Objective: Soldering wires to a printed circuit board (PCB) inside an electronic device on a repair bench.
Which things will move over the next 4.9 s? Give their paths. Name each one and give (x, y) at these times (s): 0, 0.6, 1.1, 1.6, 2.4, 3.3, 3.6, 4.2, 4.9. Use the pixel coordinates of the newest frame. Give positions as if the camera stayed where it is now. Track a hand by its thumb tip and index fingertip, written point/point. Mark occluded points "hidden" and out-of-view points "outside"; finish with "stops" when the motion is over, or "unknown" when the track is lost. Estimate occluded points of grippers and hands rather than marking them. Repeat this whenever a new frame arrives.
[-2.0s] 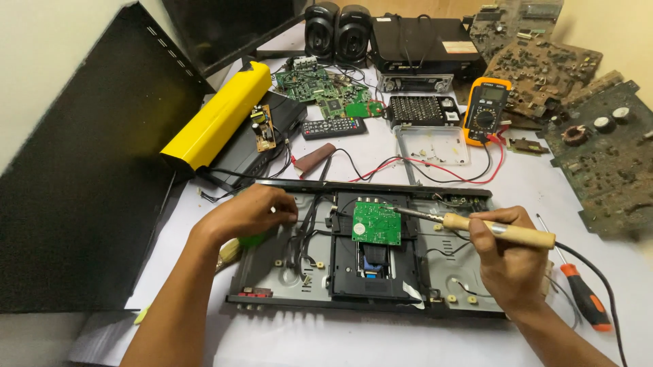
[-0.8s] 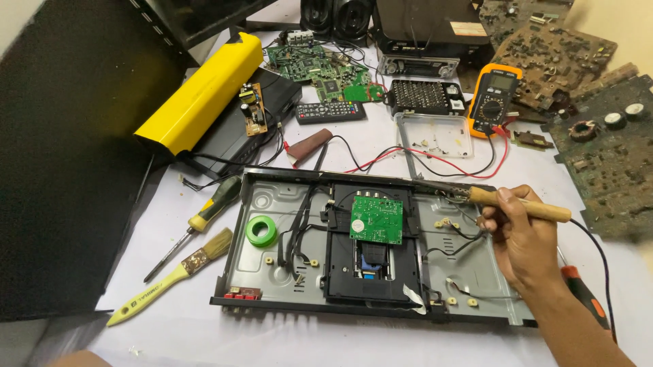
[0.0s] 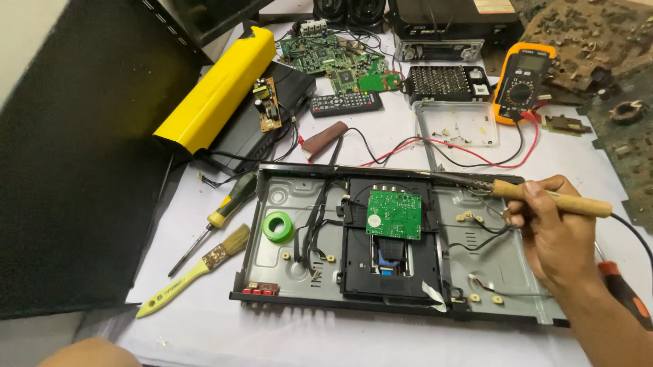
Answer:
wooden-handled soldering iron: (512, 192) (504, 200) (506, 204) (503, 205) (506, 206) (507, 219) (498, 226) (493, 227) (489, 231)
green solder wire spool: (278, 226) (278, 226) (278, 226) (277, 236) (279, 191) (331, 182) (337, 192) (344, 200) hidden
left hand: (212, 171)/(206, 144) (277, 326)/(278, 237) (280, 268)/(292, 216) (291, 255)/(293, 210) (290, 175)/(304, 155) (349, 183)/(355, 179) (363, 191)/(365, 183) (370, 194)/(367, 186) (379, 188)/(373, 180)
right hand: (526, 187)/(533, 200) (522, 194)/(527, 203) (520, 200)/(522, 209) (518, 200)/(518, 208) (523, 200)/(523, 209) (527, 215)/(528, 219) (515, 222)/(518, 223) (512, 230)/(516, 223) (506, 236)/(511, 228)

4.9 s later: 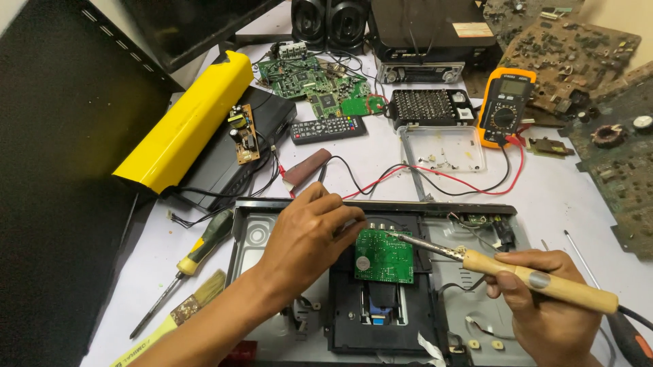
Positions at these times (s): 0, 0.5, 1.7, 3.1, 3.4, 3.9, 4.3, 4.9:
wooden-handled soldering iron: (486, 265) (486, 268) (478, 270) (477, 273) (476, 274) (475, 274) (475, 277) (474, 280)
right hand: (505, 271)/(509, 261) (505, 274)/(510, 265) (497, 275)/(503, 265) (495, 279)/(501, 269) (493, 284)/(501, 271) (495, 282)/(500, 273) (492, 285)/(499, 274) (489, 289)/(497, 276)

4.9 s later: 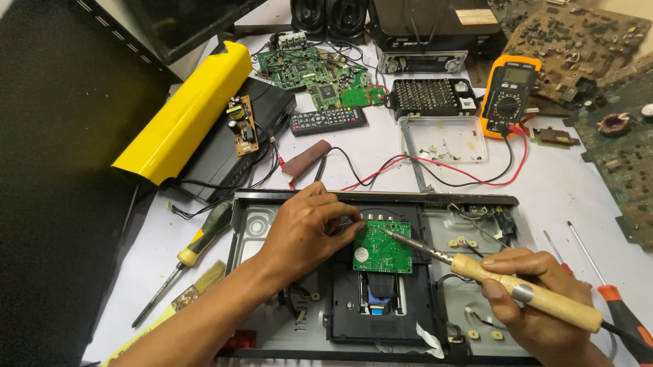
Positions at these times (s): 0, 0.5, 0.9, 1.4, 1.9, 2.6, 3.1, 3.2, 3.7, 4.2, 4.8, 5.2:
wooden-handled soldering iron: (473, 271) (473, 271) (473, 271) (473, 271) (472, 271) (475, 263) (478, 261) (478, 261) (477, 260) (477, 261) (478, 260) (479, 255)
right hand: (489, 280)/(497, 267) (489, 281)/(496, 268) (490, 281)/(495, 268) (489, 280)/(495, 268) (489, 281)/(495, 268) (494, 271)/(499, 259) (493, 265)/(496, 255) (493, 265)/(497, 255) (492, 264)/(495, 254) (492, 265)/(497, 256) (495, 264)/(496, 255) (498, 257)/(499, 252)

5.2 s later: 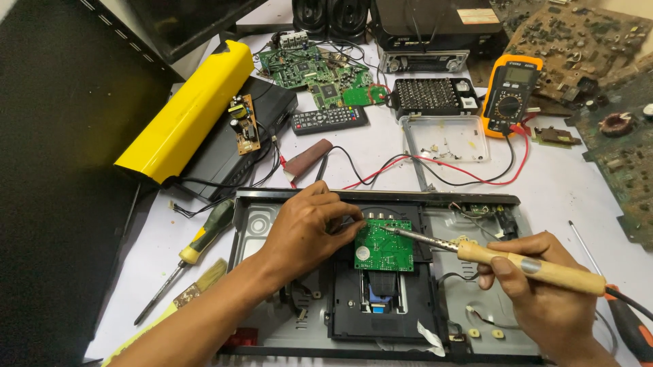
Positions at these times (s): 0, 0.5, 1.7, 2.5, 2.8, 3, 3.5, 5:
left hand: (366, 225)/(360, 219) (366, 225)/(360, 220) (367, 226)/(362, 221) (363, 219)/(358, 215) (362, 219)/(355, 214) (359, 221)/(353, 216) (353, 218)/(344, 212) (356, 224)/(352, 217)

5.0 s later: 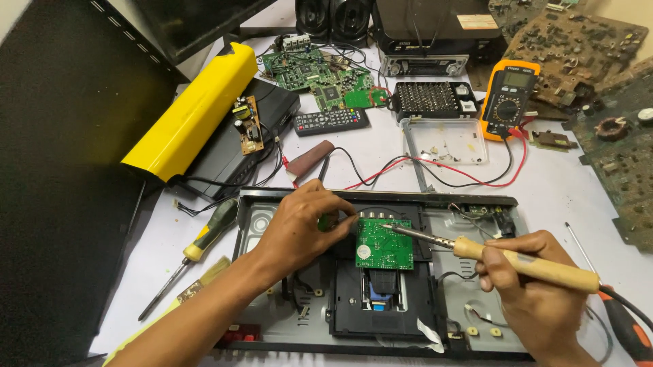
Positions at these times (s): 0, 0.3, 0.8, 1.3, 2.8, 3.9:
right hand: (493, 254)/(500, 250) (490, 251)/(496, 252) (488, 250)/(494, 251) (485, 252)/(492, 253) (485, 253)/(491, 253) (480, 255)/(487, 256)

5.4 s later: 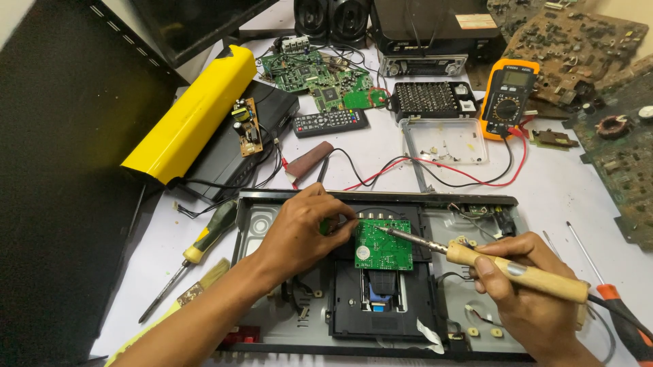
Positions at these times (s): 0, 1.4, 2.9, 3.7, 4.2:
wooden-handled soldering iron: (467, 258) (467, 258) (494, 250) (505, 229) (509, 224)
green solder wire spool: (326, 225) (329, 226) (318, 216) (302, 204) (308, 211)
left hand: (356, 225)/(354, 221) (361, 226)/(356, 221) (342, 207)/(340, 207) (330, 206)/(327, 205) (337, 211)/(332, 211)
right hand: (482, 257)/(487, 255) (483, 257)/(488, 256) (515, 250)/(515, 250) (532, 228)/(527, 229) (534, 226)/(532, 224)

